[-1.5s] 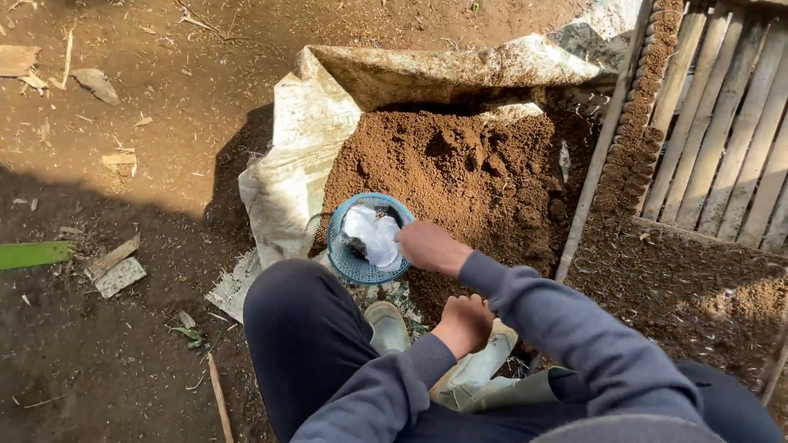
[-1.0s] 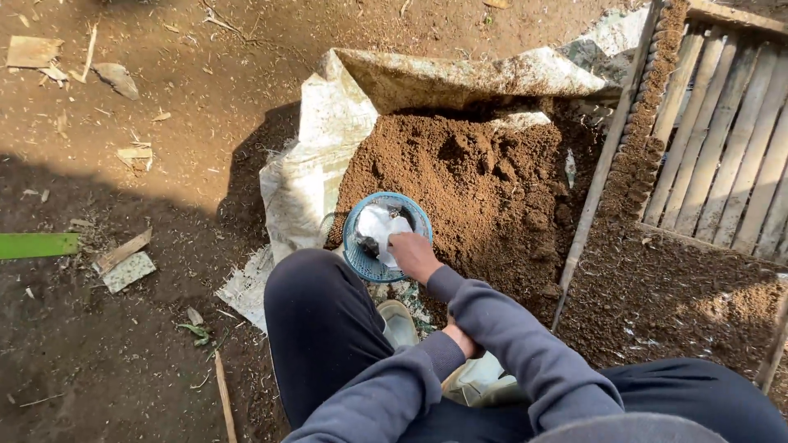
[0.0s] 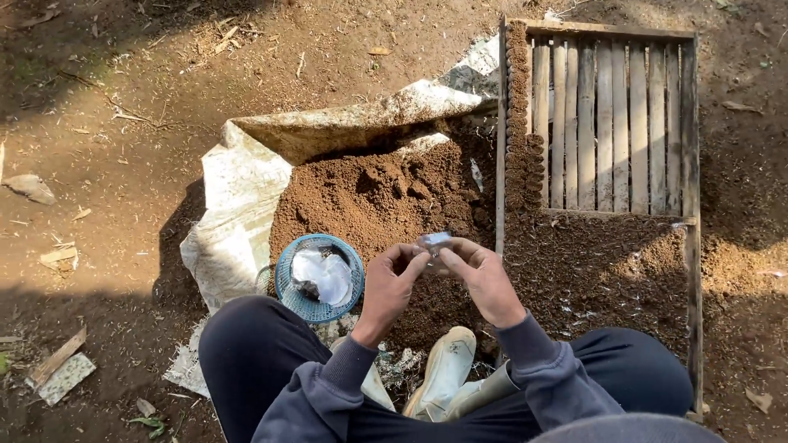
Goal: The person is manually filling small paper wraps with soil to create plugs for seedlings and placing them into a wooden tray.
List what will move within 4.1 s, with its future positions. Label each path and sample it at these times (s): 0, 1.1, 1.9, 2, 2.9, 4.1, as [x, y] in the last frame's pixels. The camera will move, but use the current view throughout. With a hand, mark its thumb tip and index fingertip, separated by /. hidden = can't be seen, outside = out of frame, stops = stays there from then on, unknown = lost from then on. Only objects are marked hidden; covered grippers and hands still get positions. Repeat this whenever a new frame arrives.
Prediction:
small clear plastic seedling sleeve: [432, 250] [411, 250] [424, 259] [432, 266] [422, 264] [430, 250]
small shiny flat plastic sleeve: [436, 237] [418, 265] [446, 286] stops
left hand: [428, 256]/[427, 257] [395, 247]/[404, 256] [411, 257]/[417, 259] [421, 262]/[425, 264] [409, 252]/[412, 257] [426, 272]/[433, 262]
right hand: [440, 252]/[432, 244] [417, 252]/[418, 253] [426, 260]/[426, 253] [442, 251]/[435, 261] [433, 256]/[426, 256] [437, 253]/[440, 253]

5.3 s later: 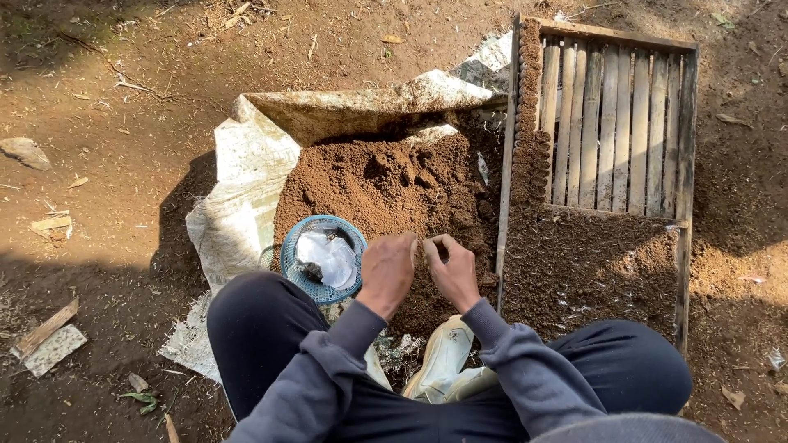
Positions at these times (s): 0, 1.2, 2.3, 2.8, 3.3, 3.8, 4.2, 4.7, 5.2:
small clear plastic seedling sleeve: [419, 247] [405, 224] [420, 242] [425, 242] [423, 242] [423, 240] [424, 239] stops
left hand: [409, 249]/[412, 247] [388, 218]/[400, 216] [401, 228]/[404, 245] [407, 230]/[422, 245] [409, 232]/[413, 248] [410, 234]/[412, 249] [420, 239]/[417, 249] [411, 231]/[418, 223] [416, 236]/[421, 234]
right hand: [426, 243]/[423, 251] [414, 225]/[406, 232] [432, 246]/[424, 232] [415, 247]/[425, 236] [421, 241]/[426, 234] [434, 249]/[423, 228] [419, 241]/[425, 236] [431, 233]/[432, 236] [433, 237]/[433, 235]

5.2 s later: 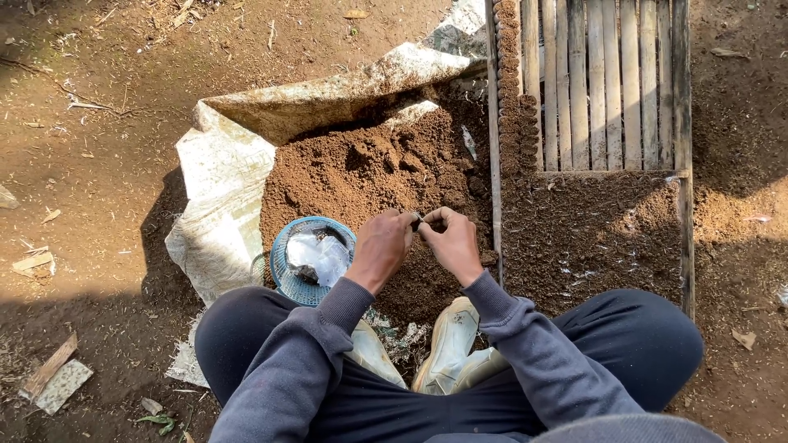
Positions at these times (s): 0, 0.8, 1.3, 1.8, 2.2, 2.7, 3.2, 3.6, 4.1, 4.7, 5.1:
small clear plastic seedling sleeve: [416, 225] [418, 225] [423, 222] [416, 243] [417, 240] [424, 239] [425, 241] [413, 234] [348, 219] [383, 225] [399, 237]
left hand: [407, 228]/[412, 225] [412, 229]/[419, 220] [412, 218]/[408, 206] [399, 225]/[426, 240] [396, 220]/[425, 235] [403, 221]/[422, 234] [405, 226]/[431, 236] [393, 221]/[416, 232] [331, 213]/[351, 229] [365, 217]/[389, 217] [386, 225]/[408, 228]
right hand: [424, 228]/[424, 225] [422, 228]/[431, 211] [431, 221]/[432, 222] [431, 245]/[429, 242] [424, 250]/[422, 246] [421, 256]/[426, 254] [429, 239]/[412, 222] [432, 219]/[431, 212] [388, 267]/[378, 256] [409, 235]/[414, 233] [405, 234]/[403, 223]

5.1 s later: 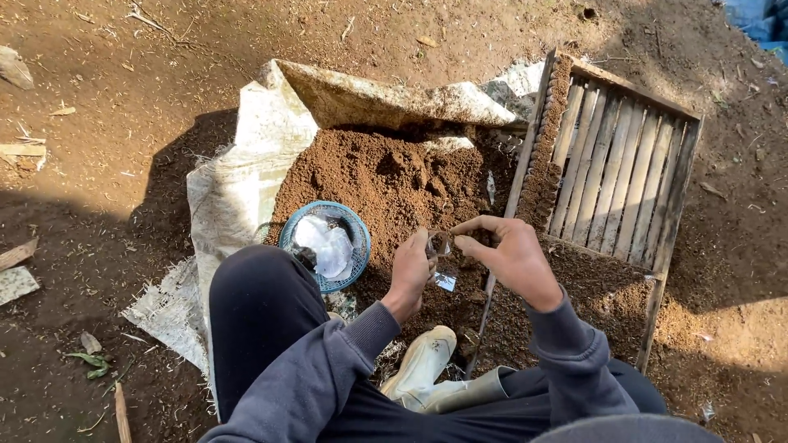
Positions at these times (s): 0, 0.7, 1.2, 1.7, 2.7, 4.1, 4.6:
small clear plastic seedling sleeve: [437, 245] [438, 248] [438, 248] [439, 247] [439, 245] [420, 230] [427, 242]
left hand: [422, 231]/[438, 241] [425, 235]/[443, 248] [426, 236]/[440, 250] [429, 232]/[439, 248] [430, 222]/[449, 243] [407, 213]/[430, 222] [415, 218]/[435, 242]
right hand: [456, 242]/[454, 232] [455, 249]/[446, 243] [457, 249]/[446, 238] [521, 217]/[523, 218] [467, 256]/[449, 249] [401, 291]/[396, 280] [461, 235]/[458, 227]

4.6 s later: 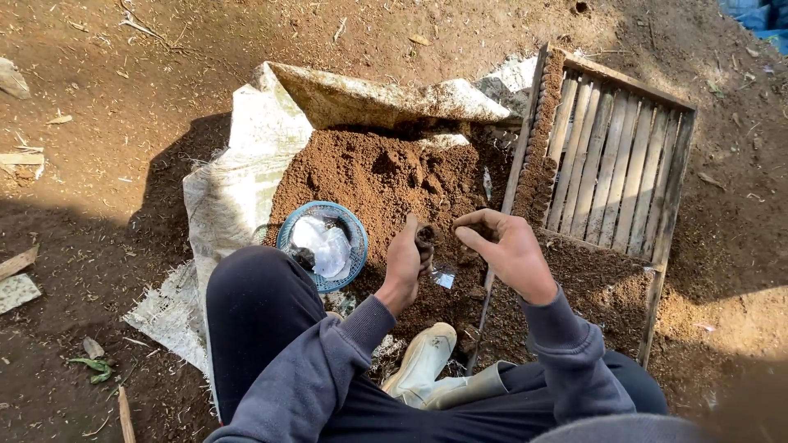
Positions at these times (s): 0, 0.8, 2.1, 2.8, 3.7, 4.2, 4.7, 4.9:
small clear plastic seedling sleeve: [425, 239] [436, 245] stops
left hand: [411, 215]/[432, 238] [424, 224]/[440, 250] [425, 220]/[438, 250] [424, 222]/[439, 250] [428, 221]/[438, 252] [427, 221]/[437, 251] [430, 222]/[443, 252] [434, 225]/[444, 246]
right hand: [458, 230]/[455, 223] [453, 239]/[445, 230] [453, 234]/[453, 243] [450, 241]/[448, 231] [453, 243]/[451, 237] [454, 232]/[456, 237] [451, 239]/[454, 235] [449, 238]/[450, 235]

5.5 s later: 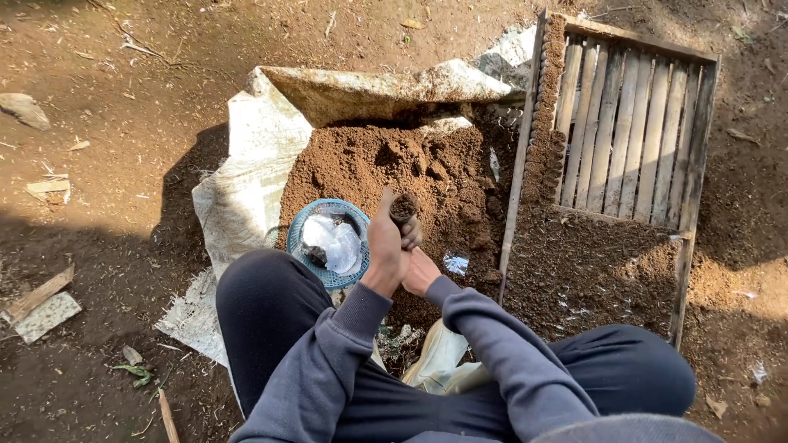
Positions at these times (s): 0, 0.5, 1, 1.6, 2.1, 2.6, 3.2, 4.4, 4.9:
small clear plastic seedling sleeve: [403, 210] [412, 215] [429, 228] [440, 237] [434, 236] [434, 237] [434, 235] [404, 215] [403, 216]
left hand: [387, 192]/[413, 211] [398, 194]/[415, 219] [415, 210]/[436, 229] [430, 216]/[442, 239] [423, 212]/[434, 238] [423, 211]/[435, 239] [424, 211]/[432, 238] [391, 190]/[409, 204] [388, 192]/[405, 214]
right hand: [394, 271]/[394, 261] [419, 287]/[413, 282] [460, 220]/[458, 209] [456, 228]/[442, 219] [444, 240]/[444, 239] [451, 237]/[446, 231] [461, 238]/[446, 241] [433, 255]/[427, 246] [428, 302]/[409, 286]

